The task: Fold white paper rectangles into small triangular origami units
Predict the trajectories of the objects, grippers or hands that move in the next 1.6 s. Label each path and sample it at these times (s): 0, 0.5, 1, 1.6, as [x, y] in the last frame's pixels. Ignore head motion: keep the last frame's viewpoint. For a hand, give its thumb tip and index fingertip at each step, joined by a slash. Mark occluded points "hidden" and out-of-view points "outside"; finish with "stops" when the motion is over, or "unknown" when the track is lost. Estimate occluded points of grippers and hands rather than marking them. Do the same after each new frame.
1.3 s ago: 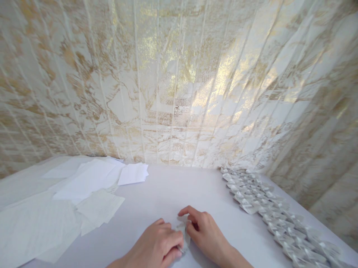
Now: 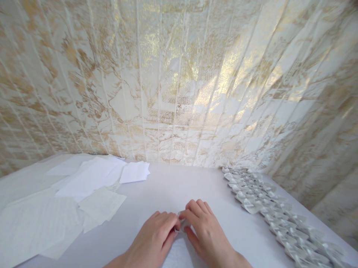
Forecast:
small folded paper origami unit: [181, 225] [236, 207] [244, 213] [254, 220]
left hand: [173, 230]/[178, 235] [171, 229]/[181, 226] [171, 230]/[181, 230] [172, 230]/[181, 229]
right hand: [191, 228]/[179, 224] [242, 203]/[238, 210] unknown

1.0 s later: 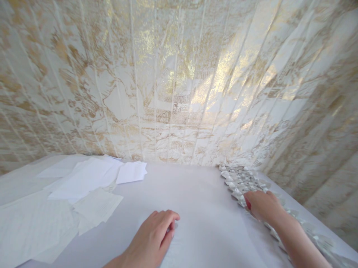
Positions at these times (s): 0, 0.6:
small folded paper origami unit: [240, 209] [250, 216]

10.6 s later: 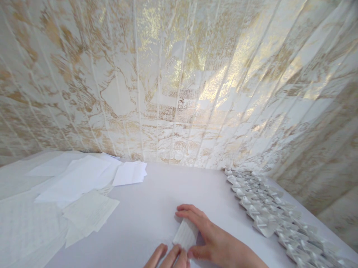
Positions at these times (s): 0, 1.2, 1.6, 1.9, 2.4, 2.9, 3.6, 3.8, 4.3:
off-white paper rectangle: [186, 235] [189, 234] [189, 236] [191, 234] [185, 224] [181, 218] stops
right hand: [191, 260]/[176, 217] [203, 236]/[180, 214] [200, 252]/[176, 214] [202, 244]/[181, 214] [200, 224]/[188, 231] [184, 240]/[184, 246] [191, 222]/[197, 229] [192, 224]/[197, 230] [191, 221]/[195, 227]

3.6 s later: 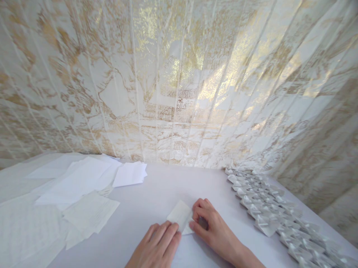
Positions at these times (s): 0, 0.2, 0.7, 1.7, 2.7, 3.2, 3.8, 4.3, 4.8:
off-white paper rectangle: [182, 219] [182, 218] [181, 218] [181, 219] [181, 219] [177, 223] [177, 226] [177, 222] [176, 220]
left hand: [174, 247]/[179, 235] [174, 248]/[183, 235] [181, 261]/[183, 234] [178, 248]/[183, 234] [181, 256]/[185, 241] [179, 244]/[172, 255] [168, 236]/[173, 233] [168, 234]/[176, 234] [165, 235]/[173, 233]
right hand: [191, 222]/[197, 229] [193, 224]/[198, 230] [192, 221]/[196, 228] [197, 229]/[190, 225] [198, 219]/[188, 215] [186, 239]/[179, 233] [182, 239]/[179, 246] [185, 242]/[179, 239] [185, 245]/[178, 238]

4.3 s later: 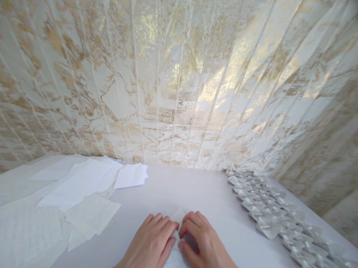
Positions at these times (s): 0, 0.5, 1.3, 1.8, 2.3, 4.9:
off-white paper rectangle: [178, 224] [177, 222] [177, 224] [176, 223] [177, 223] [171, 220]
right hand: [187, 245]/[180, 241] [186, 247]/[179, 240] [181, 241]/[177, 244] [184, 240]/[178, 243] [186, 248]/[176, 239] [176, 244]/[173, 247]

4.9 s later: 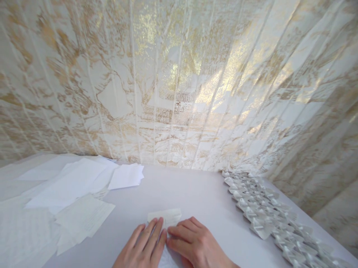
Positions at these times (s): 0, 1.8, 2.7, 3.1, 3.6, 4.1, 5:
off-white paper rectangle: [166, 222] [174, 234] [165, 232] [165, 233] [163, 235] [163, 237] [164, 235]
left hand: [164, 252]/[165, 233] [152, 264]/[167, 253] [154, 251]/[164, 233] [155, 254]/[165, 235] [154, 245]/[160, 240] [157, 249]/[161, 240] [159, 250]/[161, 238]
right hand: [171, 246]/[167, 249] [188, 232]/[173, 215] [175, 251]/[165, 234] [178, 254]/[164, 237] [172, 263]/[162, 240] [170, 256]/[161, 241] [170, 246]/[168, 249]

